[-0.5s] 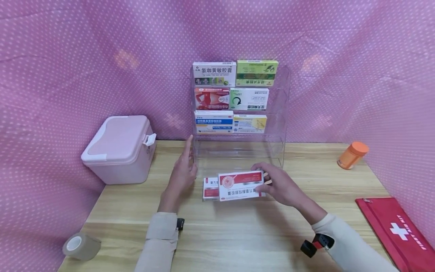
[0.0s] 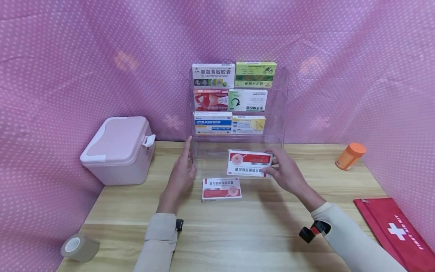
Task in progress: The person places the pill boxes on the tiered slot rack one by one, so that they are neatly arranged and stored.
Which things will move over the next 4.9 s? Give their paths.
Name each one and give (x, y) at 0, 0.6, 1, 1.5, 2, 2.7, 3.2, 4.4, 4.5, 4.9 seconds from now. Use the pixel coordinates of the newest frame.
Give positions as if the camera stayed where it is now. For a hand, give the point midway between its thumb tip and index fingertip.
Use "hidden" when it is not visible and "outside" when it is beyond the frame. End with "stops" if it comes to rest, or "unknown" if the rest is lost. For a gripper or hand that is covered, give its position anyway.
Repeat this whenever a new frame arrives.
red and white pill box: (249, 164) (250, 144) (246, 136) (233, 144) (213, 145) stops
right hand: (259, 161) (260, 143) (257, 135) (243, 141) (225, 140) (226, 173) (229, 182) (229, 190) (229, 189) (232, 185)

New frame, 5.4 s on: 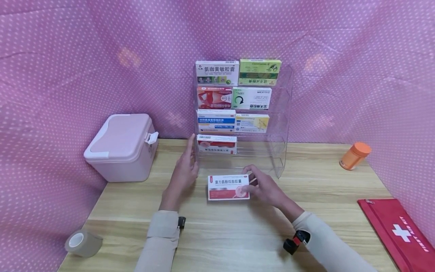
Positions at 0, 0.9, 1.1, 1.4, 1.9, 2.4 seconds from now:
red and white pill box: (228, 187) (250, 163) (256, 155) (262, 143) (261, 134) (257, 141)
right hand: (239, 181) (263, 160) (268, 152) (274, 140) (271, 132) (267, 138)

